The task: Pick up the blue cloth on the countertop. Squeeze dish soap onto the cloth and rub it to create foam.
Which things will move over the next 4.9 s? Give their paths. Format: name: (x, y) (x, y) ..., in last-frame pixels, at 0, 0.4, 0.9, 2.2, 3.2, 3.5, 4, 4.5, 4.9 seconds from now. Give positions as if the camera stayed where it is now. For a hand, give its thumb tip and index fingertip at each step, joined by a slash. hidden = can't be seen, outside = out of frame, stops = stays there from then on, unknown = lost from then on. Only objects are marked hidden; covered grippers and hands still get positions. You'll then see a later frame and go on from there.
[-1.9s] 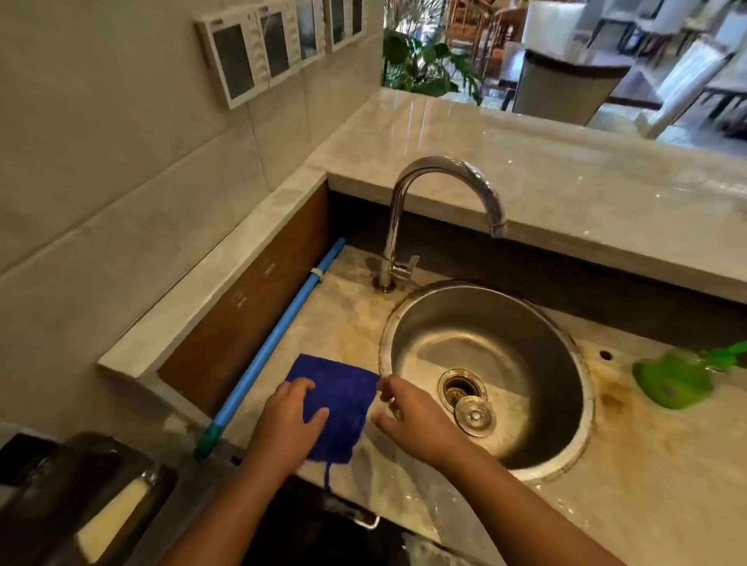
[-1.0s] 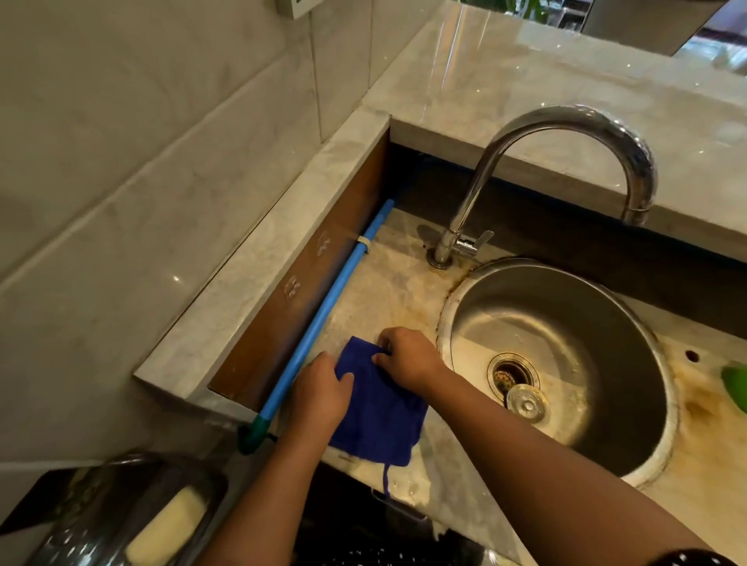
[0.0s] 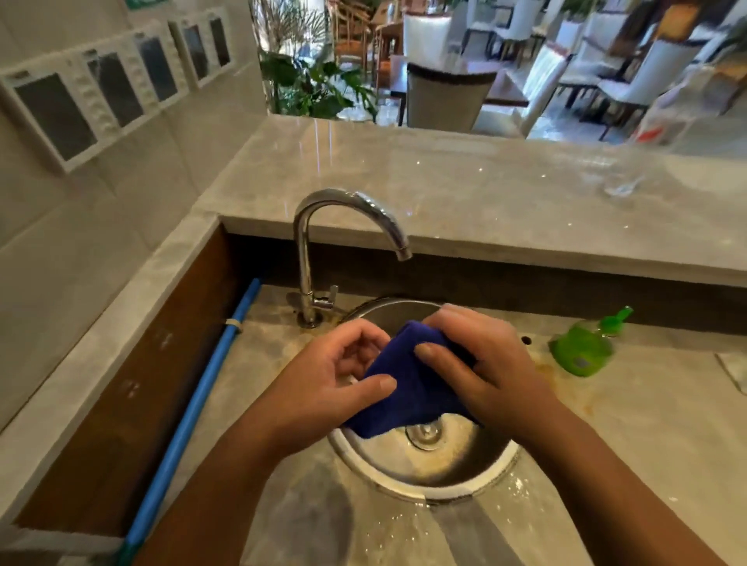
blue cloth: (409, 380) (493, 396) (553, 378) (588, 356) (600, 352) (591, 349) (532, 361) (414, 415) (396, 426)
left hand: (397, 380)/(400, 348) (530, 379)/(559, 336) (564, 374)/(585, 327) (593, 337)/(583, 334) (604, 334)/(590, 327) (595, 335)/(579, 326) (516, 350)/(529, 332) (397, 380)/(426, 384) (382, 364)/(430, 377)
right hand: (416, 340)/(411, 347) (480, 286)/(478, 298) (529, 279)/(523, 288) (571, 289)/(576, 290) (575, 290)/(565, 304) (575, 290)/(569, 295) (566, 286)/(544, 319) (449, 348)/(434, 349) (385, 395)/(396, 408)

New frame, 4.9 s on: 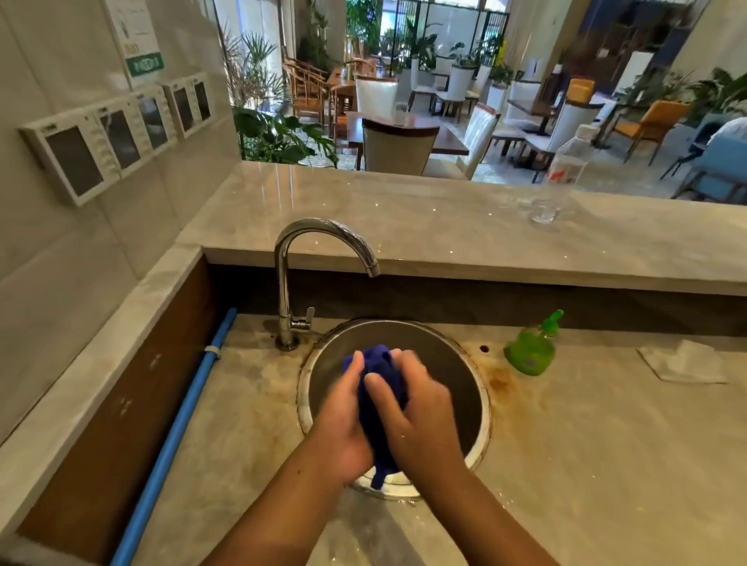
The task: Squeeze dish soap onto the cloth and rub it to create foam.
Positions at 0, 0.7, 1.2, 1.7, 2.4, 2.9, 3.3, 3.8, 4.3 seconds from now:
blue cloth: (378, 408) (398, 399) (394, 394) (401, 393) (390, 389) (389, 386) (409, 399) (386, 382) (390, 380)
left hand: (363, 360)/(404, 369) (382, 360)/(423, 363) (379, 351)/(413, 350) (384, 352)/(418, 358) (373, 346)/(416, 352) (377, 352)/(418, 351) (390, 359)/(432, 362) (368, 336)/(413, 340) (374, 344)/(418, 346)
right hand: (369, 373)/(378, 385) (383, 367)/(391, 384) (392, 351)/(394, 373) (406, 335)/(401, 358) (390, 361)/(389, 387) (386, 357)/(387, 381) (409, 323)/(406, 360) (386, 353)/(381, 384) (387, 339)/(383, 367)

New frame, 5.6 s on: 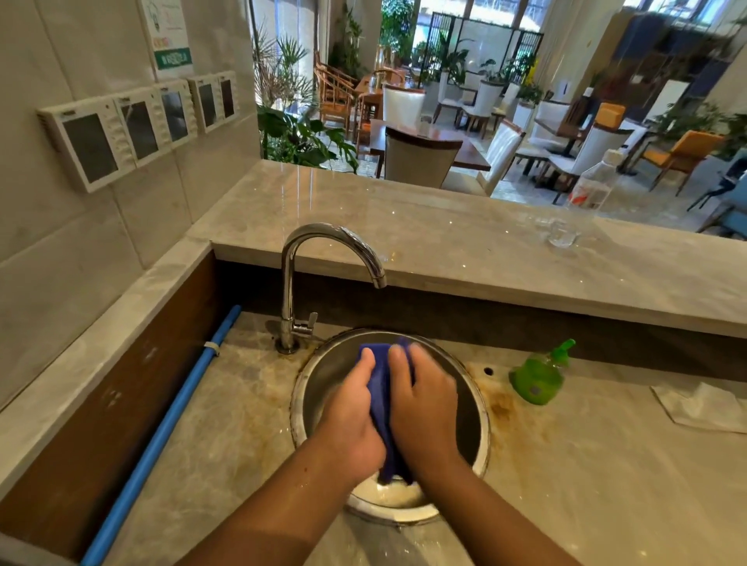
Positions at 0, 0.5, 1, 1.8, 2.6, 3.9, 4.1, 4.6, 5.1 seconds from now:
blue cloth: (384, 406) (388, 391) (401, 404) (388, 394) (398, 412) (403, 408) (394, 404) (385, 382) (380, 382)
left hand: (373, 350)/(411, 360) (385, 353)/(421, 365) (385, 355)/(426, 363) (379, 350)/(416, 359) (392, 331)/(400, 349) (389, 381)/(398, 380) (373, 354)/(365, 339) (368, 321)/(369, 316) (352, 327)/(350, 322)
right hand: (393, 348)/(387, 379) (393, 354)/(382, 382) (411, 321)/(403, 354) (391, 363)/(387, 395) (448, 366)/(397, 372) (432, 356)/(433, 362) (429, 360)/(429, 360) (419, 346)/(389, 348) (413, 356)/(408, 345)

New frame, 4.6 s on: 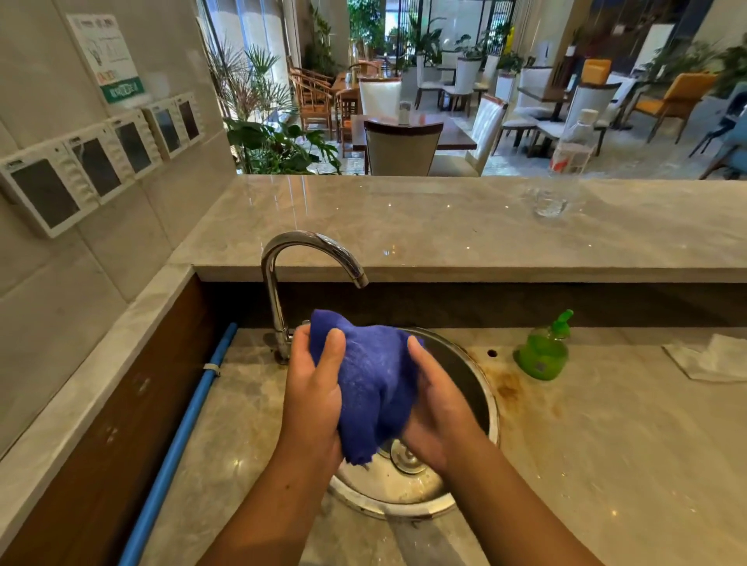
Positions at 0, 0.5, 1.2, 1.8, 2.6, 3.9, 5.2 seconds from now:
blue cloth: (369, 383) (364, 384) (408, 388) (426, 404) (424, 396) (392, 394) (383, 401)
left hand: (340, 324)/(341, 320) (329, 333)/(327, 327) (421, 390)/(417, 392) (440, 410)/(437, 435) (439, 367)/(427, 394) (354, 359)/(367, 351) (355, 359)/(363, 369)
right hand: (400, 342)/(374, 347) (394, 353)/(390, 342) (411, 333)/(398, 336) (419, 341)/(406, 348) (419, 352)/(403, 359) (407, 353)/(418, 335) (398, 358)/(402, 348)

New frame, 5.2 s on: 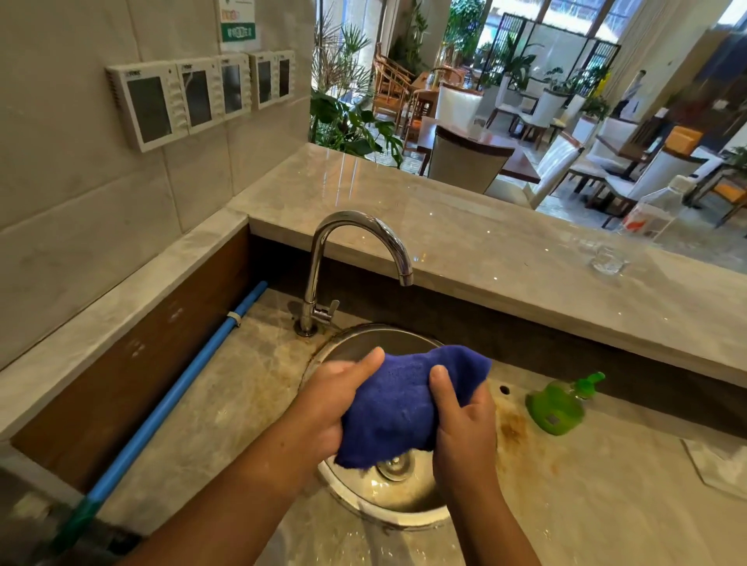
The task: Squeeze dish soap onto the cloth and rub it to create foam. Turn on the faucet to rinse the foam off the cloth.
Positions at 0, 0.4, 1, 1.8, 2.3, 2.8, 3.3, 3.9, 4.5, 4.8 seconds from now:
blue cloth: (403, 403) (403, 405) (405, 410) (409, 376) (464, 428) (393, 385) (318, 371) (287, 381) (289, 388) (317, 370)
left hand: (387, 353)/(388, 365) (386, 355)/(386, 360) (402, 354)/(416, 367) (409, 307)/(415, 335) (475, 370)/(479, 382) (374, 340)/(396, 364) (318, 347)/(324, 357) (288, 358)/(299, 367) (291, 367)/(301, 376) (313, 346)/(324, 357)
right hand: (433, 366)/(435, 357) (438, 363)/(440, 352) (421, 361)/(408, 371) (405, 368)/(390, 385) (476, 346)/(467, 367) (426, 330)/(413, 339) (367, 325)/(362, 331) (330, 303)/(325, 307) (326, 311)/(324, 315) (371, 329)/(339, 343)

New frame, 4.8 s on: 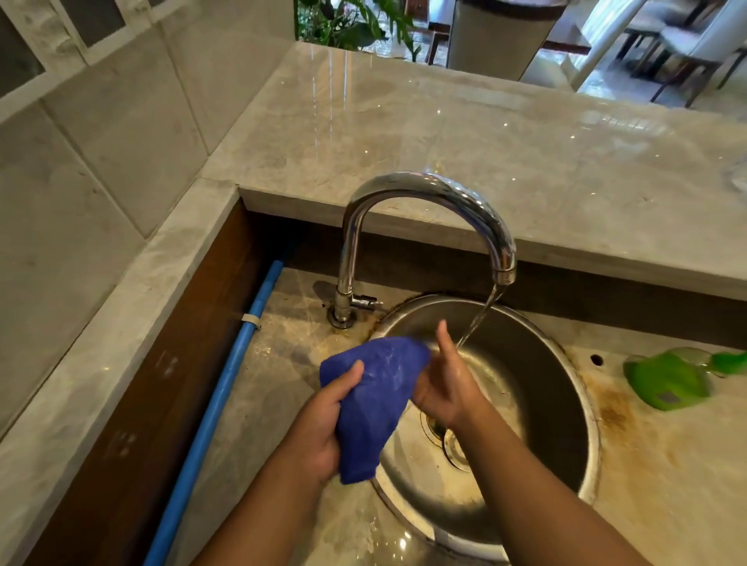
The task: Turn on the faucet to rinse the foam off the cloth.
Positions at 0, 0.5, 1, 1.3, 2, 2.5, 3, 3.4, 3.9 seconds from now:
blue cloth: (375, 397) (444, 365) (468, 333) (462, 335) (458, 342) (454, 355) (466, 359) (460, 354) (465, 352)
left hand: (365, 369)/(377, 371) (438, 343)/(435, 334) (445, 299)/(456, 313) (462, 324)/(448, 306) (463, 332)/(451, 306) (464, 351)/(460, 324) (468, 339)/(467, 329) (457, 337)/(443, 307) (458, 318)/(466, 343)
right hand: (432, 322)/(389, 337) (466, 333)/(461, 333) (486, 296)/(478, 304) (491, 300)/(485, 300) (480, 311)/(476, 313) (472, 321)/(467, 323) (481, 322)/(476, 326) (486, 322)/(454, 330) (479, 318)/(476, 305)

